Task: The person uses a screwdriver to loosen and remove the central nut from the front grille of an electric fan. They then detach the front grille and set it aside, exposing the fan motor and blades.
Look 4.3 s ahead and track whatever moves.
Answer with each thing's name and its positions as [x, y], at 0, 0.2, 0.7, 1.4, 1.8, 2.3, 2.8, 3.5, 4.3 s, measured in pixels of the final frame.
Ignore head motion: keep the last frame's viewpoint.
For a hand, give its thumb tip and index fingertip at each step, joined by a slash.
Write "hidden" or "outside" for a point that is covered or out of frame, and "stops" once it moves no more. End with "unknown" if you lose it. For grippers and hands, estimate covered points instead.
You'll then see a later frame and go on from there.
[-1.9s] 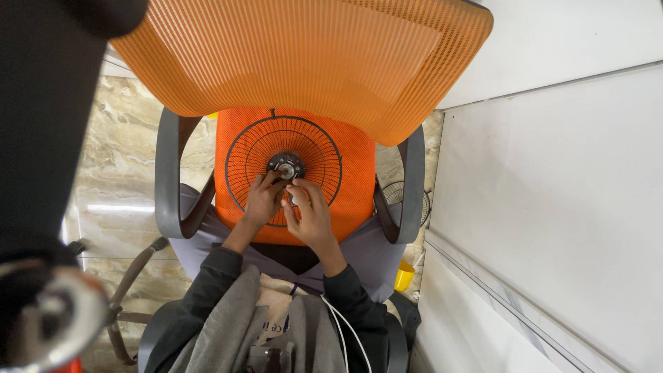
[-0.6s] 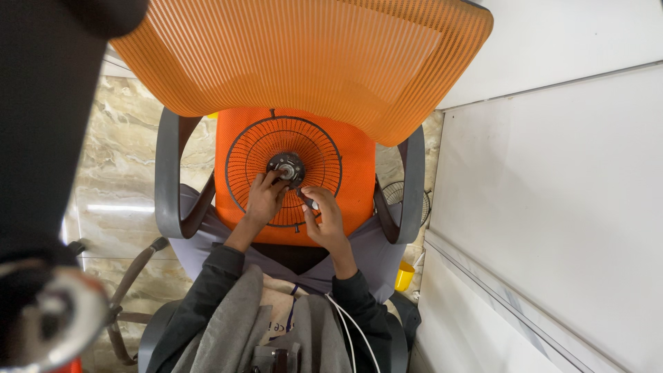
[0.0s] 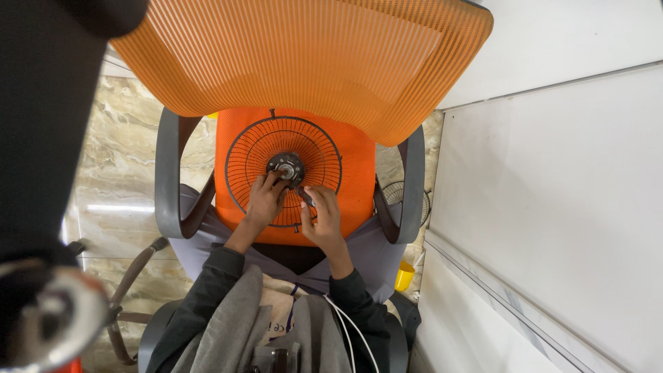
left hand: [286, 189]/[288, 180] [285, 191]/[291, 179] [284, 192]/[293, 178] [285, 190]/[291, 181] [290, 190]/[292, 181] [291, 189]/[291, 182] [290, 188]/[290, 182] [291, 190]/[290, 182] [279, 187]/[269, 160]
right hand: [303, 201]/[306, 189] [290, 208]/[300, 195] [287, 205]/[292, 198] [288, 205]/[298, 192] [302, 201]/[304, 185] [301, 200]/[308, 185] [294, 203]/[304, 183] [297, 208]/[297, 191] [301, 203]/[310, 189]

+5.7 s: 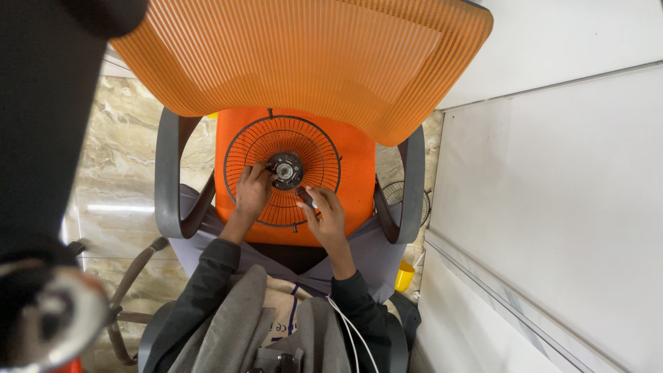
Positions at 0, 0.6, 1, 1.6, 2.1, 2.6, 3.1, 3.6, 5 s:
dark-handled screwdriver with white cap: [306, 196] [321, 189] [319, 186] [313, 187] [312, 183] stops
left hand: [274, 175]/[270, 174] [275, 179]/[271, 170] [276, 176]/[267, 176] [277, 176]/[266, 176] [275, 180]/[272, 172] [282, 175]/[284, 170] [277, 179]/[273, 162] [237, 159]/[239, 157] [236, 162]/[241, 161]
right hand: [298, 204]/[307, 187] [316, 196]/[329, 183] [315, 192]/[329, 180] [311, 192]/[315, 179] [306, 189]/[310, 175] [304, 190]/[307, 174] [301, 189]/[304, 176] [305, 188]/[314, 171] [299, 186]/[311, 169]

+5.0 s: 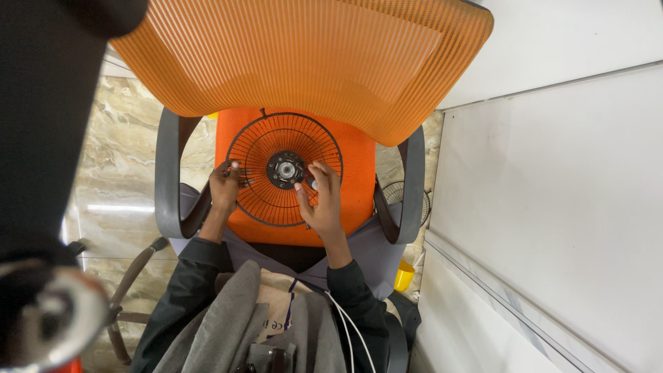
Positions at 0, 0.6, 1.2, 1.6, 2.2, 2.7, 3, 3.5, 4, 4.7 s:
dark-handled screwdriver with white cap: [310, 180] [300, 173] [305, 171] [308, 176] [306, 183] [307, 192] [309, 192] [304, 192] [301, 192] [299, 194]
right hand: [299, 186]/[311, 169] [289, 178]/[299, 164] [295, 178]/[310, 162] [302, 182]/[312, 164] [295, 185]/[306, 171] [302, 198]/[312, 182] [305, 197]/[317, 183] [300, 197]/[306, 182] [280, 203]/[285, 186] [296, 201]/[292, 183]

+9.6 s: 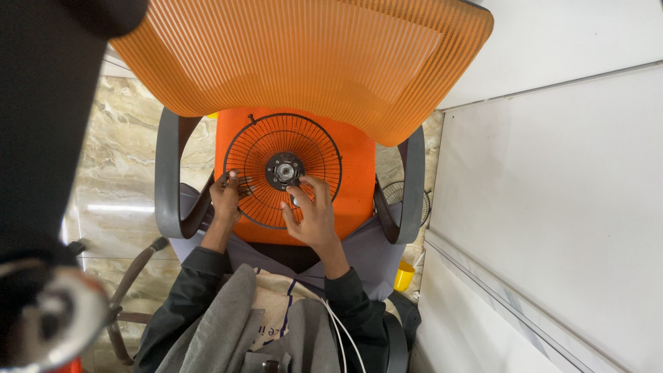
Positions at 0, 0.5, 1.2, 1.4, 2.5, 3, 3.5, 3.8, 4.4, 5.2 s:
dark-handled screwdriver with white cap: [294, 197] [295, 196] [295, 195] [296, 192] [297, 177] [295, 173] [290, 173] [281, 179] stops
right hand: [287, 204]/[291, 191] [284, 204]/[290, 190] [286, 199]/[288, 185] [293, 200]/[292, 183] [292, 182]/[302, 168] [291, 177]/[299, 163] [271, 180]/[275, 164] [277, 185]/[272, 166] [272, 179]/[278, 165] [266, 181]/[281, 168]

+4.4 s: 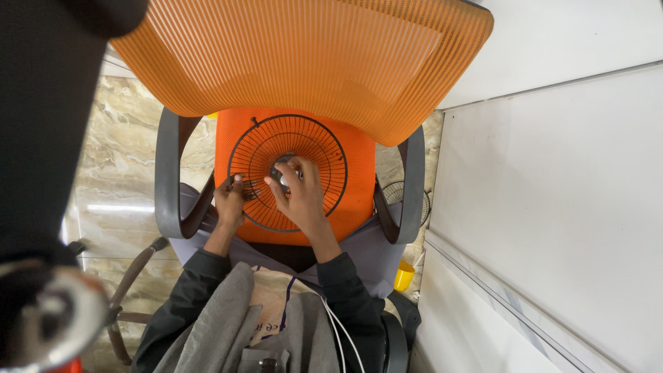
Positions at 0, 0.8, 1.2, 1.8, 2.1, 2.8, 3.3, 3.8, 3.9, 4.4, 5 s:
right hand: [273, 179]/[279, 165] [267, 181]/[281, 169] [278, 185]/[286, 170] [271, 183]/[282, 173] [285, 186]/[278, 168] [273, 180]/[276, 162] [268, 182]/[270, 167] [270, 179]/[278, 161] [270, 181]/[275, 161] [263, 181]/[271, 162] [269, 180]/[268, 170]

